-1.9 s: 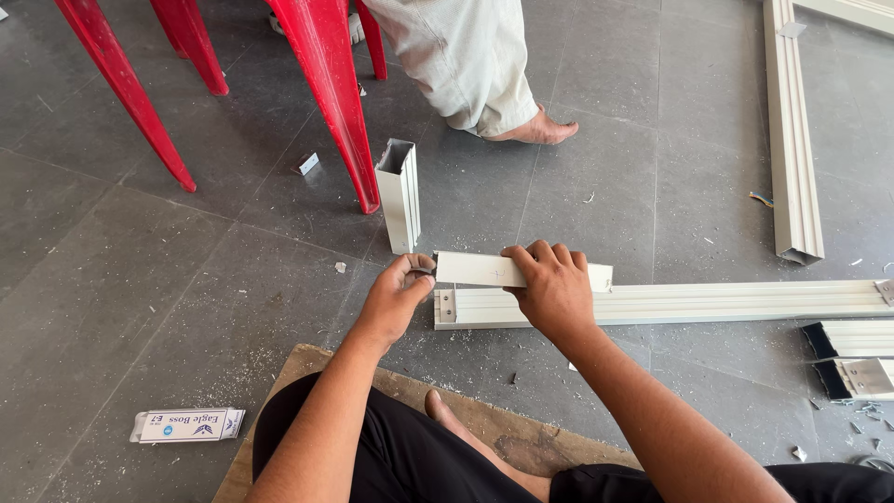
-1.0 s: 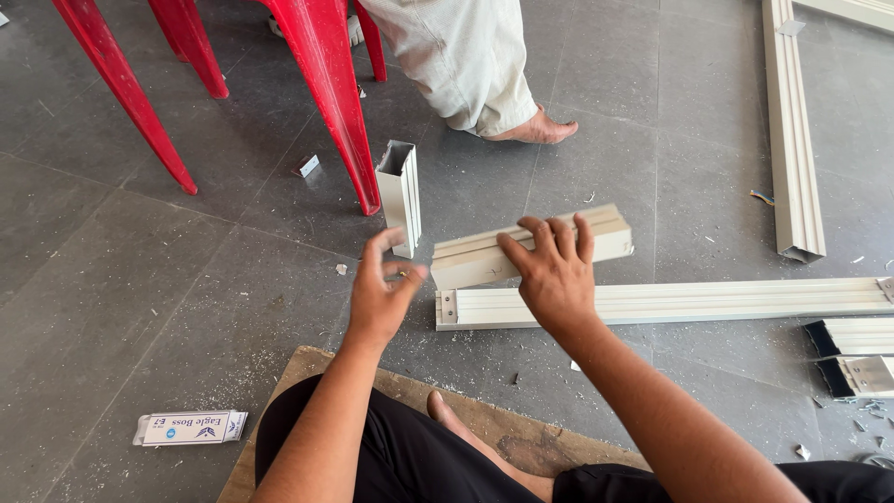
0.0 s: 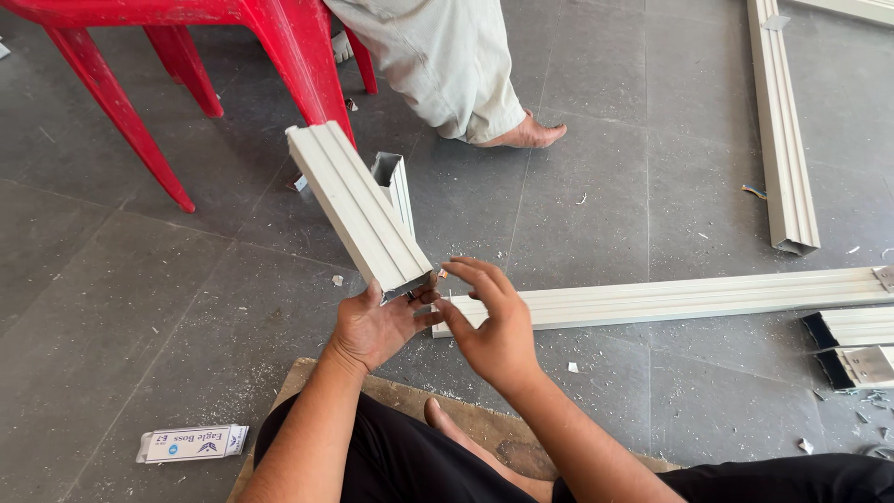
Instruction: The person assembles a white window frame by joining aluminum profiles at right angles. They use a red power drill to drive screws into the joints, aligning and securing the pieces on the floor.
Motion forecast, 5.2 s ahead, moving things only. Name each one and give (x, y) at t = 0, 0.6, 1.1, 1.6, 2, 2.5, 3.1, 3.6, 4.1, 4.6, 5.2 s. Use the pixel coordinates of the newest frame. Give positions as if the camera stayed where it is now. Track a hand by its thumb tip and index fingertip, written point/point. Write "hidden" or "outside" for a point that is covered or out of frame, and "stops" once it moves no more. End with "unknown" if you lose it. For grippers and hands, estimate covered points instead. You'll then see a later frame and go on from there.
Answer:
short white aluminum profile: (359, 210) (342, 222) (370, 239) (445, 247) (458, 248) (462, 256) (446, 263) (485, 299) stops
bunch of small screws: (863, 411) (863, 411) (863, 411) (863, 411) (863, 411) (863, 411) (863, 411) (863, 411) (863, 411) (863, 411) (825, 376)
left hand: (368, 285)/(421, 269) (408, 290)/(423, 269) (435, 313)/(423, 283) (450, 327)/(435, 298) (448, 330)/(431, 302) (443, 333)/(424, 305) (434, 338)/(418, 307) unknown
right hand: (440, 304)/(447, 263) (421, 296)/(420, 287) (508, 339)/(510, 309) (521, 333)/(524, 308) (517, 332)/(520, 309) (517, 331)/(520, 310) (595, 308)/(601, 288) outside outside outside (839, 402)/(837, 372)

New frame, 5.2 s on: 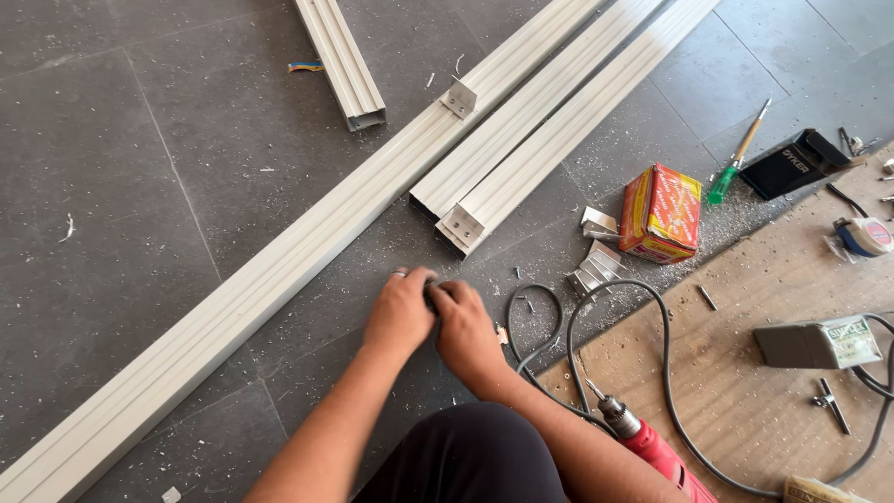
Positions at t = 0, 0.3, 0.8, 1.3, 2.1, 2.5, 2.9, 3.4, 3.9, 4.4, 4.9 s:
red power drill: (659, 458) (659, 458) hidden hidden hidden hidden hidden (646, 490) (743, 467) hidden outside
bunch of small screws: (430, 289) (420, 300) (420, 300) (420, 300) (391, 311) (258, 412) (213, 459) (174, 467) (174, 467) (174, 467) hidden
left hand: (433, 297)/(434, 269) (418, 325)/(405, 282) (418, 320)/(404, 278) (417, 320)/(400, 278) (396, 324)/(387, 297) (275, 420)/(259, 400) (234, 455)/(223, 429) (169, 467)/(173, 462) outside outside outside
right hand: (445, 314)/(432, 284) (503, 321)/(519, 298) (547, 305)/(530, 280) (565, 301)/(571, 273) (411, 314)/(397, 294) (291, 404)/(267, 393) (308, 380)/(279, 346) outside (731, 434)/(687, 403) unknown

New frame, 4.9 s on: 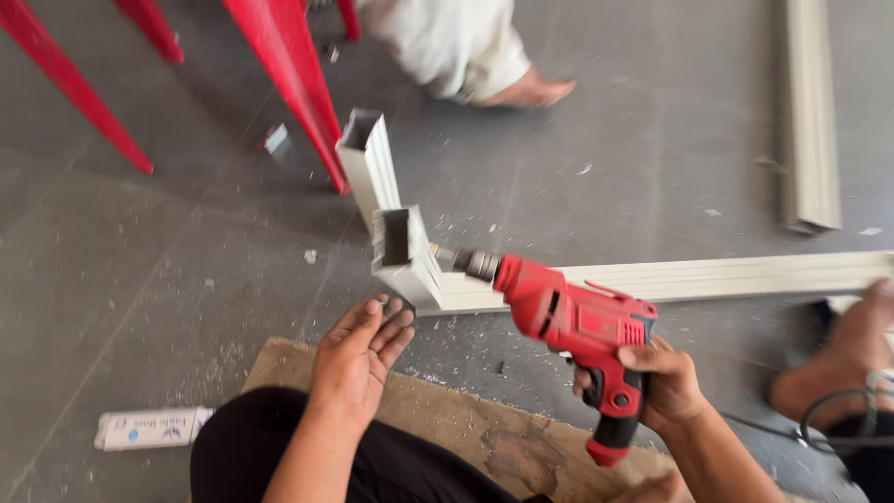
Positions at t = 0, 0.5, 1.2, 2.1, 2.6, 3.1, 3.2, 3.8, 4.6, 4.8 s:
red power drill: (580, 321) (573, 350) (554, 350) (558, 268) (561, 311) (554, 306) (551, 301) (544, 291) (524, 296) (516, 293)
left hand: (372, 307)/(385, 305) (386, 319)/(401, 316) (394, 333)/(407, 328) unknown
right hand: (628, 356)/(581, 330) (624, 380)/(577, 334) (597, 365)/(563, 342) (591, 266)/(558, 274) (593, 305)/(572, 316) (585, 299)/(564, 309) (582, 293)/(559, 304) (571, 291)/(549, 291) (543, 295)/(522, 289) (538, 295)/(523, 298)

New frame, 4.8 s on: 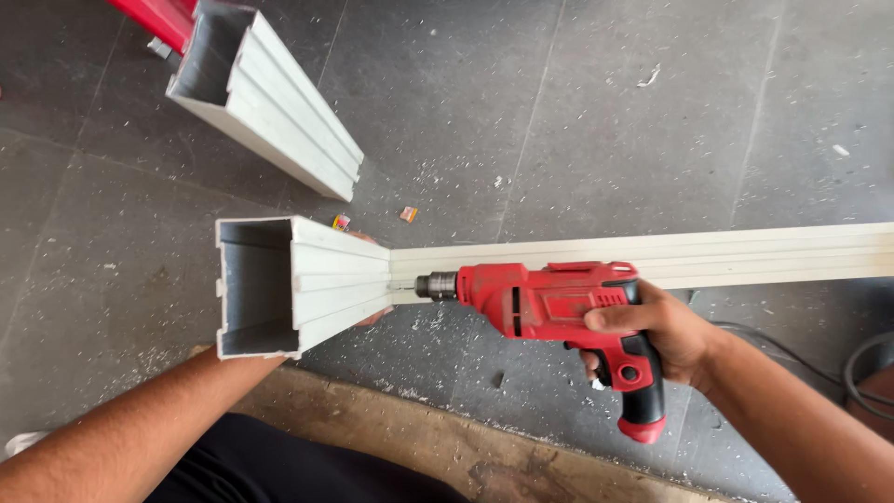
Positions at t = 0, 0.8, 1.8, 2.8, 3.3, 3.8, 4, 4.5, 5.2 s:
short white aluminum profile: hidden (314, 277) (314, 277) (314, 277) (318, 263) (308, 281) (306, 283) (308, 276) (307, 307)
red power drill: (553, 303) (690, 319) (757, 355) (633, 369) (586, 317) (580, 304) (576, 301) (575, 300) (576, 289)
right hand: (589, 325)/(561, 301) (723, 326)/(681, 288) (789, 373)/(704, 292) (668, 395)/(616, 324) (629, 332)/(586, 299) (622, 321)/(582, 289) (620, 319)/(583, 292) (619, 319)/(581, 287) (620, 306)/(582, 280)

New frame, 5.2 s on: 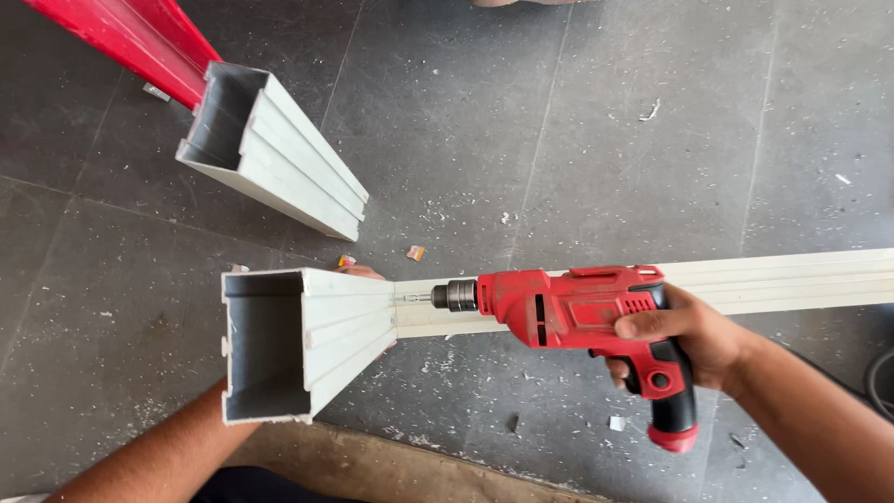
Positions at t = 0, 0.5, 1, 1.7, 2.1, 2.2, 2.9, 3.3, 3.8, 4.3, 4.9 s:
short white aluminum profile: (313, 335) (310, 318) (297, 312) (277, 269) (264, 234) (264, 234) (178, 232) (48, 291) hidden hidden hidden
long white aluminum profile with brackets: (684, 281) (684, 281) (684, 281) (684, 281) (684, 281) (684, 281) (806, 258) (622, 243) (563, 267) (504, 249) (445, 281)
red power drill: (578, 310) (553, 301) (532, 314) (545, 410) (822, 499) (875, 472) outside outside outside stops
left hand: (374, 374)/(368, 303) (369, 367)/(363, 292) (368, 353)/(358, 278) (358, 330)/(340, 263) (363, 344)/(334, 330) (418, 365)/(390, 352) (474, 288)/(458, 225) (265, 280)/(247, 230) (362, 321)/(340, 247) (320, 313)/(287, 243) (232, 334)/(213, 271)
right hand: (622, 327)/(583, 302) (596, 332)/(559, 279) (569, 327)/(544, 304) (541, 327)/(519, 307) (739, 359)/(685, 333) (812, 358)/(756, 338) (854, 483)/(790, 468) (777, 462)/(752, 452) (689, 354)/(699, 325) (584, 376)/(577, 353) (533, 341)/(532, 268)

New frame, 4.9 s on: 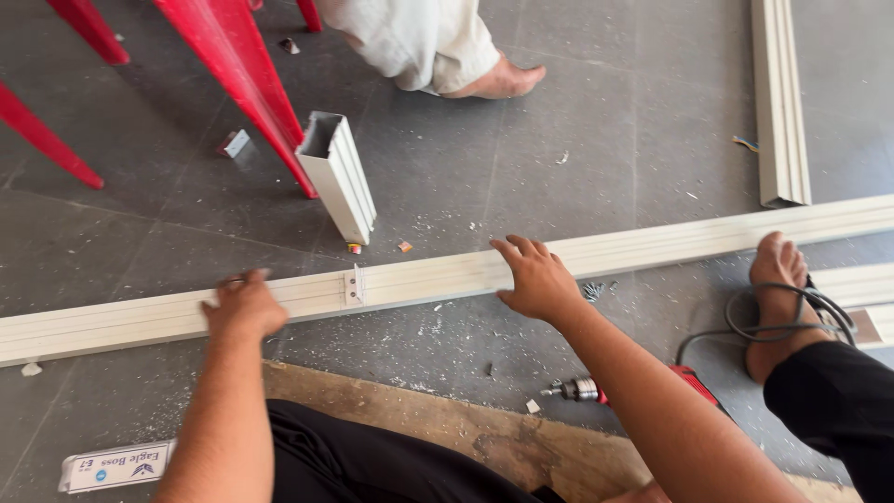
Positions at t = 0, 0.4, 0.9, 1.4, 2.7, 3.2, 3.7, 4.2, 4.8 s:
short white aluminum profile: (337, 179) (337, 179) (318, 161) (366, 215) (352, 244) (362, 246) (360, 247) (352, 257) (376, 238)
long white aluminum profile with brackets: (433, 277) (422, 278) (413, 283) stops
left hand: (269, 313)/(257, 267) (322, 252)/(301, 222) (340, 203)/(305, 183) (284, 173)/(321, 160) (370, 314)/(358, 272) stops
right hand: (500, 296)/(494, 242) (518, 292)/(512, 242) (465, 265)/(473, 209) (412, 259)/(412, 188) (342, 203)/(366, 209) (366, 150)/(370, 90) (319, 198)/(327, 185) (320, 207)/(323, 200) (479, 206)/(503, 144)

